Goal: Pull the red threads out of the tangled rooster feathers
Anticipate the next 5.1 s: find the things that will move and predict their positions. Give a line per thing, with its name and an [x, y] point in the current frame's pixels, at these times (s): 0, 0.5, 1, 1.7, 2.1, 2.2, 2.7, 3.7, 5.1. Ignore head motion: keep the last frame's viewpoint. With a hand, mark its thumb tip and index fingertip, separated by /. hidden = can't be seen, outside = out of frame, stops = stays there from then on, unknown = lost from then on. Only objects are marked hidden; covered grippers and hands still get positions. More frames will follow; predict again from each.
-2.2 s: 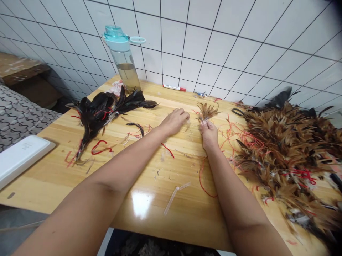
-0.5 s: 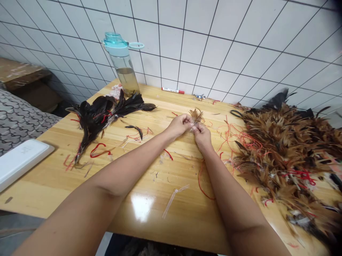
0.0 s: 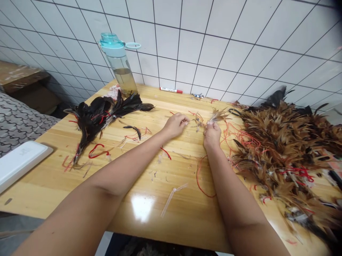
small bunch of brown feathers: [204, 117] [213, 116] [201, 116] [201, 116] [202, 115] [207, 115] [219, 118] [206, 115] [206, 116]
left hand: [186, 123]/[189, 123] [192, 126]/[193, 128] [196, 121]/[195, 119] [197, 123]/[195, 121] [196, 121]/[196, 120] [191, 119]/[192, 118] [191, 121]/[193, 121] [198, 118]/[197, 117] [201, 121]/[198, 119]

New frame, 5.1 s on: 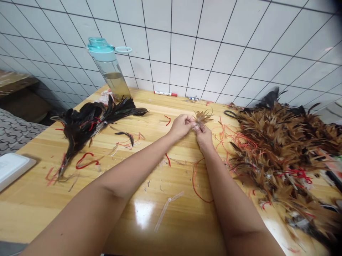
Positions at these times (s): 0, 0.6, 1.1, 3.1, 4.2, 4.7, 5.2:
small bunch of brown feathers: [201, 119] [198, 121] [192, 115] [207, 114] [199, 119] [198, 118] [207, 117]
left hand: [195, 124]/[193, 123] [195, 128]/[195, 129] [194, 122]/[190, 124] [189, 118]/[188, 119] [192, 125]/[194, 127] [193, 124]/[194, 126] [185, 117]/[187, 116]

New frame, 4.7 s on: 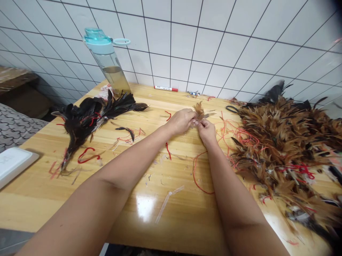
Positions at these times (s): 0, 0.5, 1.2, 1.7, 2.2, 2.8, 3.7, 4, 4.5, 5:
small bunch of brown feathers: [199, 113] [208, 112] [208, 111] [207, 112] [211, 111] [208, 111] [206, 111] [203, 112] [198, 113] [181, 116]
single black feather: [128, 129] [128, 129] [128, 129] [128, 129] [128, 129] [128, 129] [133, 134] [144, 126] [151, 135] [157, 132]
left hand: [194, 120]/[195, 121] [186, 112]/[188, 111] [184, 124]/[182, 124] [184, 114]/[185, 114] [180, 123]/[183, 125] [172, 123]/[176, 123] [126, 133]/[131, 132] [135, 128]/[138, 128] [142, 133]/[146, 133] [151, 131]/[154, 133]
right hand: [195, 122]/[196, 126] [202, 119]/[199, 121] [202, 118]/[200, 121] [202, 119]/[199, 122] [205, 118]/[203, 122] [204, 119]/[201, 122] [202, 120]/[201, 123] [200, 120]/[198, 123] [196, 121]/[196, 126] [179, 126]/[178, 130]

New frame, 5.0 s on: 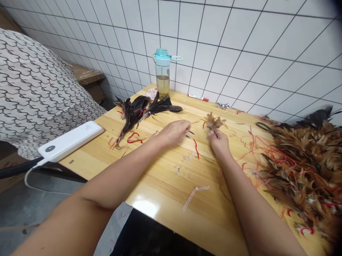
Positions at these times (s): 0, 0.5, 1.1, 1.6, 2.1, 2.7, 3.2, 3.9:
small bunch of brown feathers: [214, 123] [202, 128] [201, 128] [203, 127] [202, 125] [198, 128] [193, 130] [194, 129]
left hand: [186, 130]/[188, 132] [192, 133]/[193, 135] [194, 133]/[193, 135] [194, 132]/[197, 131] [197, 135]/[196, 137] [200, 137]/[195, 136] [200, 139]/[196, 140] [202, 139]/[196, 140]
right hand: [210, 131]/[207, 135] [200, 135]/[199, 140] [196, 136]/[196, 141] [196, 137]/[198, 140] unknown

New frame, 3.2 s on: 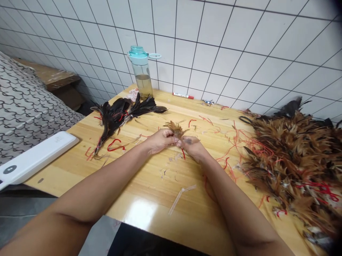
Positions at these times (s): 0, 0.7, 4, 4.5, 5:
small bunch of brown feathers: [176, 131] [177, 129] [204, 118] stops
left hand: [182, 140]/[180, 141] [184, 139]/[180, 141] [178, 97]/[178, 96] [149, 129]/[150, 129] [155, 124]/[154, 125]
right hand: [175, 141]/[179, 146] [175, 140]/[179, 146] [204, 127]/[203, 134] unknown

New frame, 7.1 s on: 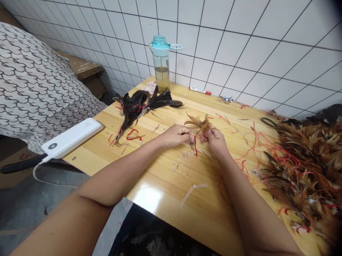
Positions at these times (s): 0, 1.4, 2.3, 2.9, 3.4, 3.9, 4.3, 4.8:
small bunch of brown feathers: [202, 126] [217, 118] [220, 117] [216, 118] [206, 119] [199, 122] [200, 123] [193, 124]
looped thick red thread: [134, 135] [136, 138] [179, 127] [164, 132] stops
small gray downy feather: [192, 145] [192, 145] [192, 145] [192, 136] [196, 128] hidden hidden hidden
left hand: [190, 138]/[194, 143] [134, 131]/[136, 132] [178, 124]/[182, 123] [188, 133]/[190, 135] [200, 129]/[196, 131] [202, 130]/[198, 128] [201, 132]/[197, 129] [203, 133]/[198, 133]
right hand: [204, 127]/[205, 135] [215, 124]/[216, 132] [216, 124]/[215, 131] [214, 123]/[211, 130] [206, 125]/[202, 131] [200, 130]/[197, 131] [195, 132]/[194, 136] [194, 132]/[195, 140]

